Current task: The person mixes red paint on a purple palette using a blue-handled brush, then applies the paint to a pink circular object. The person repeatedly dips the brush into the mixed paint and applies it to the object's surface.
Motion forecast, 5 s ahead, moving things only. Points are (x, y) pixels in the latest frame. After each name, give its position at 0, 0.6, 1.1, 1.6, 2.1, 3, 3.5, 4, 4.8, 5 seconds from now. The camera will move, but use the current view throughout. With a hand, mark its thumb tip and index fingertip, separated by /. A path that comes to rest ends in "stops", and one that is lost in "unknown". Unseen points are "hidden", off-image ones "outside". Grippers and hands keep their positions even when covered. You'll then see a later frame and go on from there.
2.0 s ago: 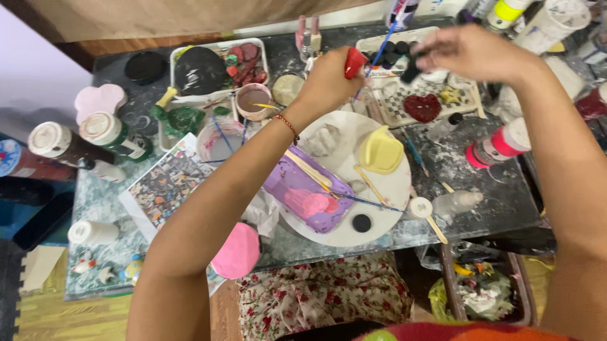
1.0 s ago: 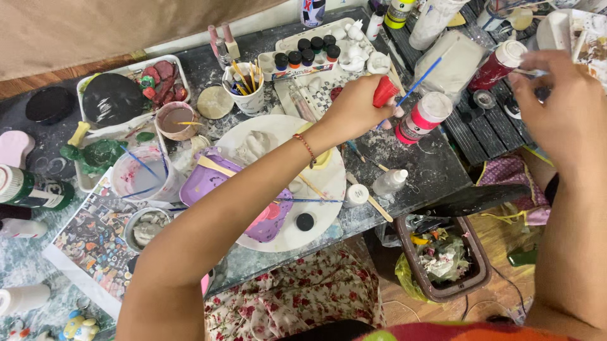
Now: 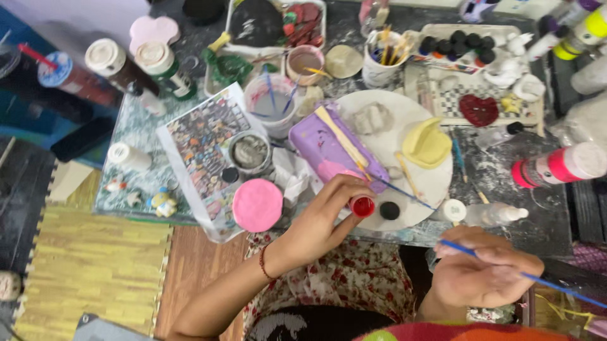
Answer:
small red paint jar: (361, 206) (331, 212) (314, 216) (299, 207) (280, 203) (276, 196) (276, 200) (278, 201) (278, 201) (282, 204)
thin blue-handled paintbrush: (517, 273) (457, 247) (420, 205) (279, 96) (358, 109) (374, 202) (356, 193) stops
crumpled white tissue: (294, 176) (294, 176) (294, 176) (294, 176) (294, 176) (290, 174) (288, 174) (287, 172) stops
left hand: (362, 218)/(371, 196) (335, 219)/(333, 195) (323, 220)/(318, 204) (305, 216)/(300, 197) (292, 207)/(279, 190) (294, 199)/(288, 192) (301, 203)/(288, 197) (301, 204)/(290, 197) (303, 206)/(291, 196) (304, 206)/(295, 197)
right hand: (508, 264)/(498, 250) (452, 235)/(450, 230) (410, 196)/(419, 198) (271, 101)/(278, 97) (338, 112)/(344, 115) (368, 201)/(374, 198) (349, 193)/(353, 189) (354, 189)/(361, 187) stops

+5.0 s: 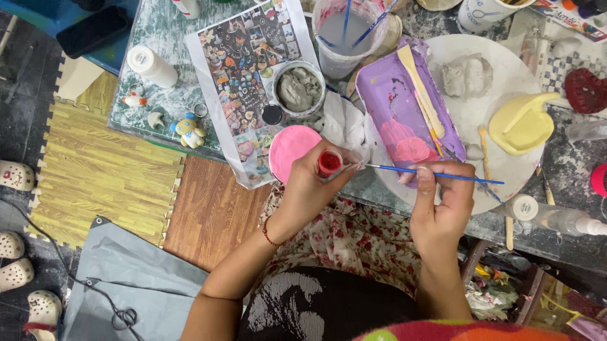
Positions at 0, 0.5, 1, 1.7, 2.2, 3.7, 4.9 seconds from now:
small red paint jar: (329, 163) (329, 170) (350, 200) (357, 203) (355, 203) (357, 200) (363, 194)
thin blue-handled paintbrush: (432, 173) (458, 179) (439, 270) (428, 255) (439, 224) (469, 220) (451, 195)
left hand: (354, 170)/(347, 158) (347, 171)/(339, 162) (362, 190)/(358, 189) (370, 199)/(365, 192) (368, 197)/(364, 192) (367, 196)/(367, 191) (374, 187)/(372, 183)
right hand: (422, 169)/(433, 168) (459, 174)/(465, 179) (434, 257)/(451, 263) (408, 237)/(416, 238) (428, 216)/(440, 212) (480, 215)/(472, 215) (443, 189)/(450, 188)

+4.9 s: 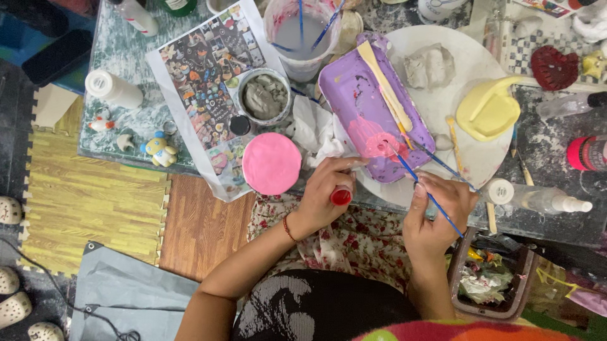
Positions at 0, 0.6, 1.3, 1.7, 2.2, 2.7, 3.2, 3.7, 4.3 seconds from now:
thin blue-handled paintbrush: (425, 190) (428, 196) (427, 199) (416, 203) (415, 199) (416, 203) (421, 203) (423, 201) (426, 196)
right hand: (417, 184)/(423, 184) (422, 185)/(428, 183) (417, 189)/(425, 187) (408, 189)/(420, 188) (410, 188)/(420, 188) (408, 191)/(418, 190) (415, 194)/(428, 196) (413, 193)/(427, 195) (415, 188)/(427, 187)

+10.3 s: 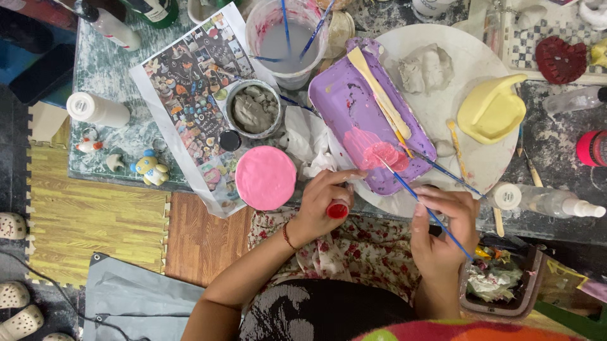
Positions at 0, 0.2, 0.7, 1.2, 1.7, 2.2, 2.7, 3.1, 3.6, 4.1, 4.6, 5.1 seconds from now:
small red paint jar: (338, 209) (337, 209) (336, 209) (336, 210) (337, 209) (336, 208) (334, 190) (332, 180) stops
thin blue-handled paintbrush: (426, 209) (425, 209) (400, 207) (421, 213) (419, 210) (421, 210) (421, 211) (417, 212) (421, 211) (420, 210) (426, 220) (421, 216)
left hand: (353, 198)/(347, 198) (352, 198)/(346, 197) (352, 198)/(345, 198) (351, 197)/(345, 198) (352, 195)/(347, 198) (351, 195)/(346, 197) (352, 176)/(344, 179) (350, 164)/(343, 166) stops
right hand: (415, 198)/(423, 197) (416, 201)/(426, 203) (393, 202)/(402, 202) (412, 201)/(422, 207) (412, 201)/(423, 202) (411, 197)/(424, 200) (410, 197)/(421, 198) (403, 200)/(416, 199) (408, 202)/(419, 198) (405, 200)/(415, 196) (410, 204)/(423, 205) (409, 203)/(421, 206)

